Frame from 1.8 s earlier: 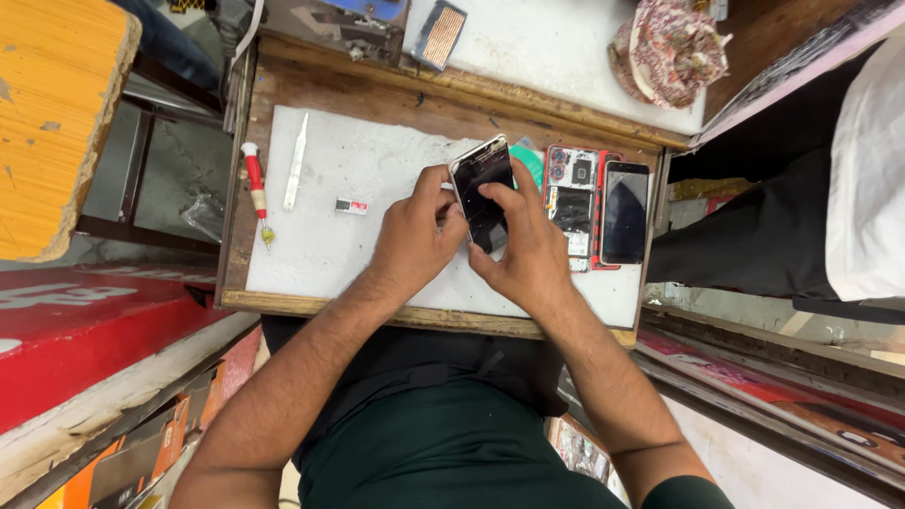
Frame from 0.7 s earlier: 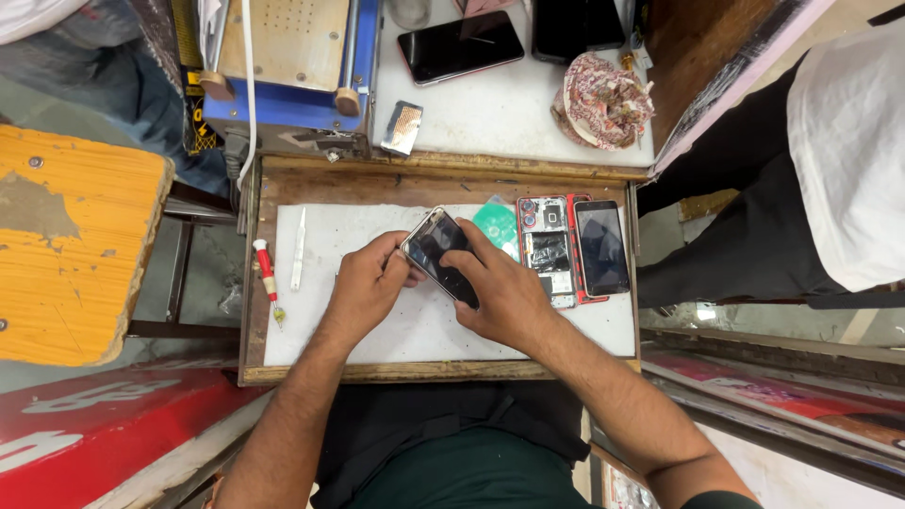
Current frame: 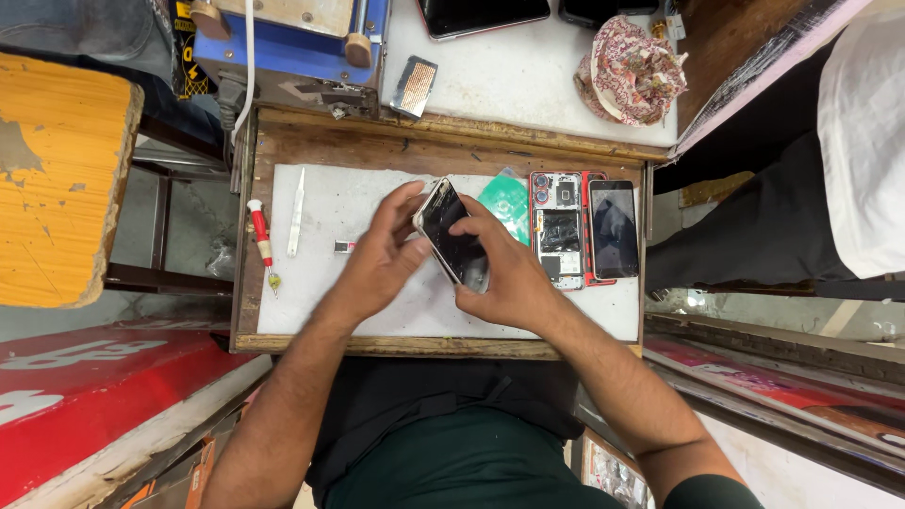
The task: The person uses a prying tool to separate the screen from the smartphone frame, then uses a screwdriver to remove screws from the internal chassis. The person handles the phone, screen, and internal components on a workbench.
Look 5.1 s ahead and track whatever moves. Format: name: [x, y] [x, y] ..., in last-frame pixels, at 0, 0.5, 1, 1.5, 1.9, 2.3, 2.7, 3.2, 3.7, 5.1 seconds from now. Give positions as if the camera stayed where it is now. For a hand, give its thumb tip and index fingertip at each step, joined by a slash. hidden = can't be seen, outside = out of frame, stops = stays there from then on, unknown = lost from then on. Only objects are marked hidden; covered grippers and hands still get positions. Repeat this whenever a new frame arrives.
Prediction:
smartphone body with screen and yellow-edged battery: [454, 236] [449, 250] [447, 249] [442, 242] [433, 247] [435, 247] [434, 244] [438, 239] [462, 234] [483, 222]
gold phone back frame with black lining: [431, 243] [437, 255] [436, 255] [426, 249] [413, 259] [416, 258] [414, 257] [416, 250] [443, 239] [441, 233]
left hand: [427, 239]/[424, 188] [444, 256]/[430, 185] [446, 252]/[429, 186] [411, 231]/[411, 187] [394, 248]/[405, 205] [396, 249]/[410, 205] [393, 247]/[407, 204] [400, 243]/[410, 199] [441, 220]/[436, 172] [429, 188]/[441, 169]
right hand: [461, 289]/[455, 228] [465, 296]/[444, 216] [470, 291]/[443, 208] [428, 276]/[431, 199] [420, 286]/[426, 225] [432, 283]/[435, 236] [434, 279]/[438, 233] [436, 274]/[440, 224] [456, 261]/[457, 184] [486, 221]/[469, 174]

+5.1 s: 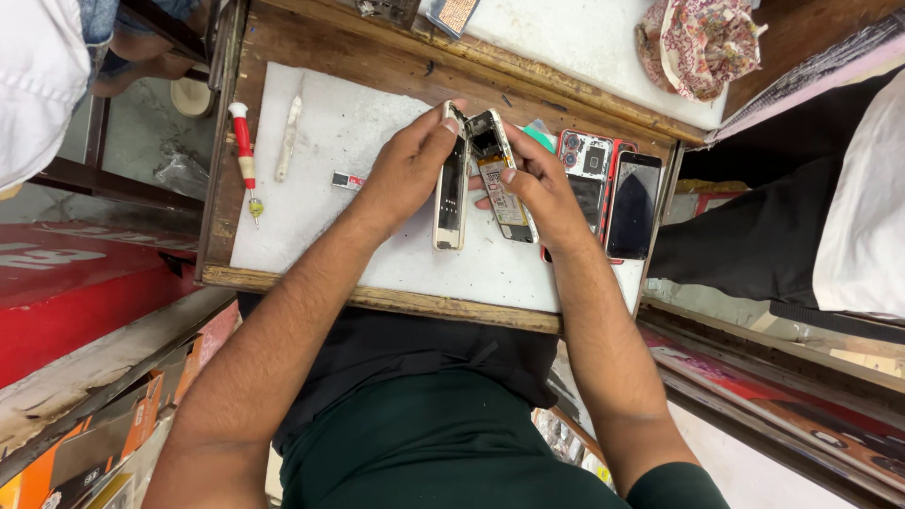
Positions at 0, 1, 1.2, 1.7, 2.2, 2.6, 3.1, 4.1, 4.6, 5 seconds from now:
smartphone body with screen and yellow-edged battery: [499, 177] [561, 166] [574, 165] [555, 171] [536, 177] [533, 179] [525, 180] [449, 198] stops
gold phone back frame with black lining: [451, 181] [429, 192] stops
SIM tray with red and white card: [348, 181] [348, 181] [348, 181] [348, 181] [348, 181] [355, 190] [401, 201] [349, 154] stops
left hand: [449, 126]/[462, 106] [405, 167]/[407, 137] [463, 245]/[472, 225] [443, 240]/[446, 227] [334, 187]/[337, 164] [349, 202]/[350, 179] [393, 213]/[390, 188] [470, 252]/[467, 191] [415, 211]/[406, 171] [253, 162]/[210, 106]
right hand: [505, 176]/[492, 119] [611, 143]/[553, 110] [637, 146]/[574, 106] [615, 148]/[553, 111] [594, 149]/[538, 114] [590, 148]/[528, 118] [577, 146]/[518, 118] [495, 174]/[480, 130] [518, 168]/[515, 137] [508, 170]/[500, 149]

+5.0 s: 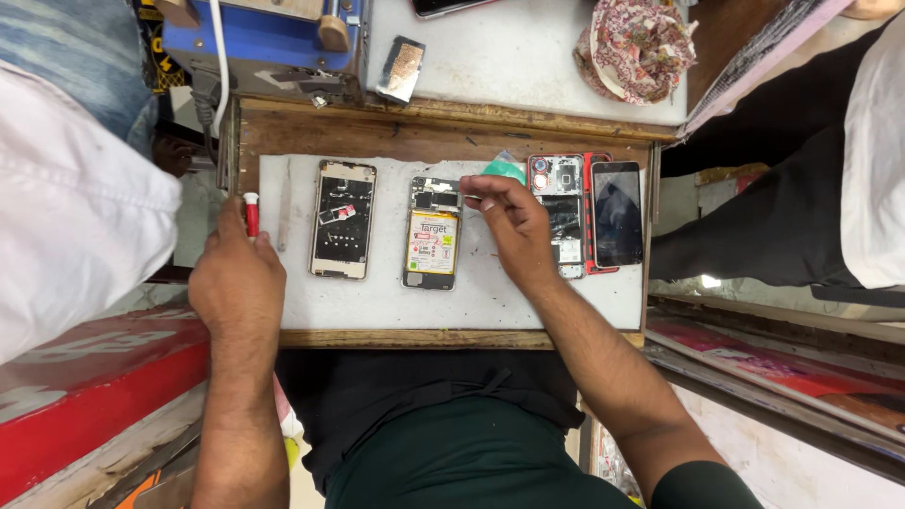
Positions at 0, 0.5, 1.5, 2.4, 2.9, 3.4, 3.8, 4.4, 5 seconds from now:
red precision screwdriver: [252, 226] [373, 199] [387, 173] [396, 163] [397, 158] [402, 154] [403, 160] [405, 160] [413, 178]
left hand: [265, 236]/[225, 198] [396, 205]/[361, 170] [406, 177]/[383, 143] [411, 171]/[395, 144] [412, 164]/[398, 130] [417, 159]/[402, 127] [415, 169]/[409, 137] [413, 171]/[403, 115] [408, 186]/[405, 174]
right hand: [485, 200]/[473, 183] [479, 206]/[465, 185] [472, 211]/[460, 185] stops

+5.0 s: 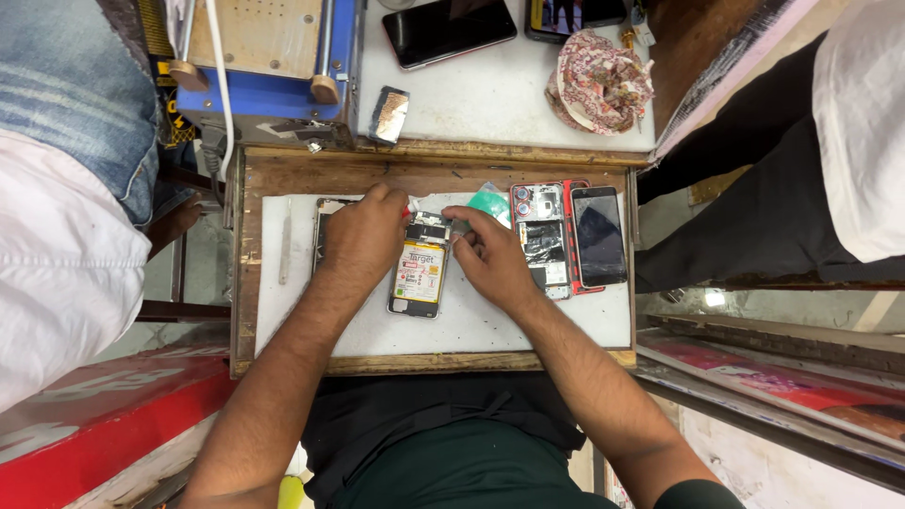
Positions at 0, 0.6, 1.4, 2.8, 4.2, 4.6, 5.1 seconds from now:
smartphone body with screen and yellow-edged battery: [421, 264] [420, 266] [421, 265] [420, 261] [418, 281] stops
red precision screwdriver: [406, 212] [404, 214] [402, 216] [347, 260] [401, 211] [404, 208] [408, 206]
left hand: [402, 219]/[398, 209] [397, 224]/[396, 214] [400, 223]/[398, 210] [345, 269]/[332, 262] [417, 208]/[405, 177] [430, 217]/[419, 194] [422, 212]/[419, 193]

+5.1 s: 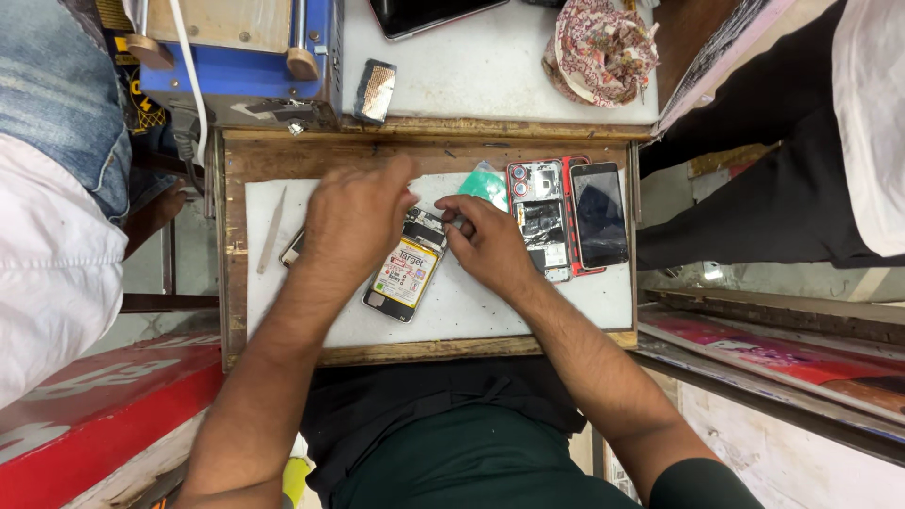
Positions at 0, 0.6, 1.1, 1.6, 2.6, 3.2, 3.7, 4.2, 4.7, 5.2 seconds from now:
red precision screwdriver: [397, 187] [402, 183] [403, 183] [401, 187] [235, 243] [296, 235] [405, 200] [416, 202] hidden hidden
left hand: [412, 193]/[409, 173] [418, 187]/[400, 163] [417, 189]/[399, 167] [417, 191]/[400, 159] [252, 232]/[185, 211] [310, 232]/[266, 198] [421, 206]/[402, 165] [428, 207]/[420, 168] [440, 203]/[441, 174] [436, 206]/[444, 178]
right hand: [449, 228]/[441, 205] [448, 228]/[439, 204] [449, 227]/[440, 203] [450, 226]/[441, 201] [410, 243]/[408, 233] [440, 207]/[428, 195] [460, 216]/[438, 198] [459, 223]/[440, 203] [458, 222]/[443, 204] [448, 224]/[445, 208]

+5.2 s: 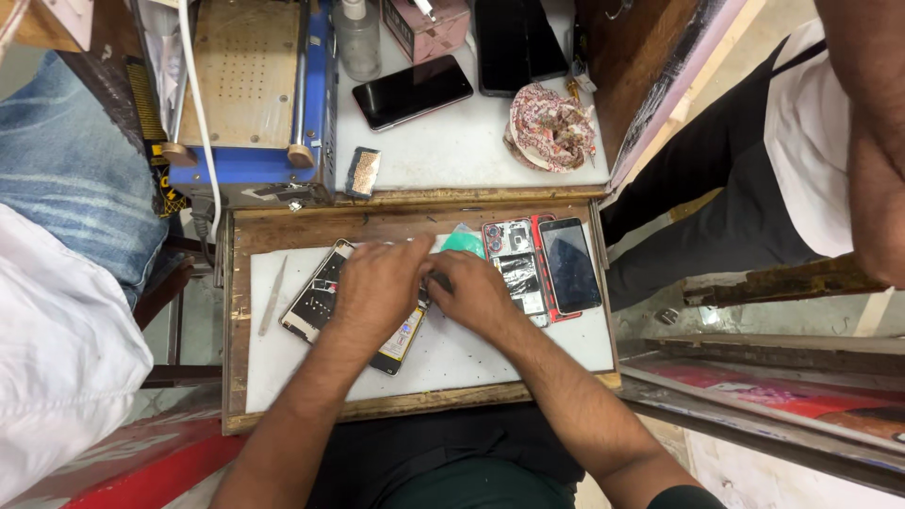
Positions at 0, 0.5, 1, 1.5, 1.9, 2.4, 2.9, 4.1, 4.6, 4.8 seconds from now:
red precision screwdriver: hidden hidden hidden [374, 266] [270, 288] [266, 283] [363, 281] [424, 278] hidden hidden
left hand: [418, 267]/[423, 242] [419, 265]/[419, 246] [419, 265]/[416, 238] [391, 263]/[362, 236] [278, 289]/[228, 253] [271, 281]/[276, 278] [370, 289]/[340, 258] [433, 277]/[420, 249] [422, 285]/[432, 266] [413, 288]/[422, 273]

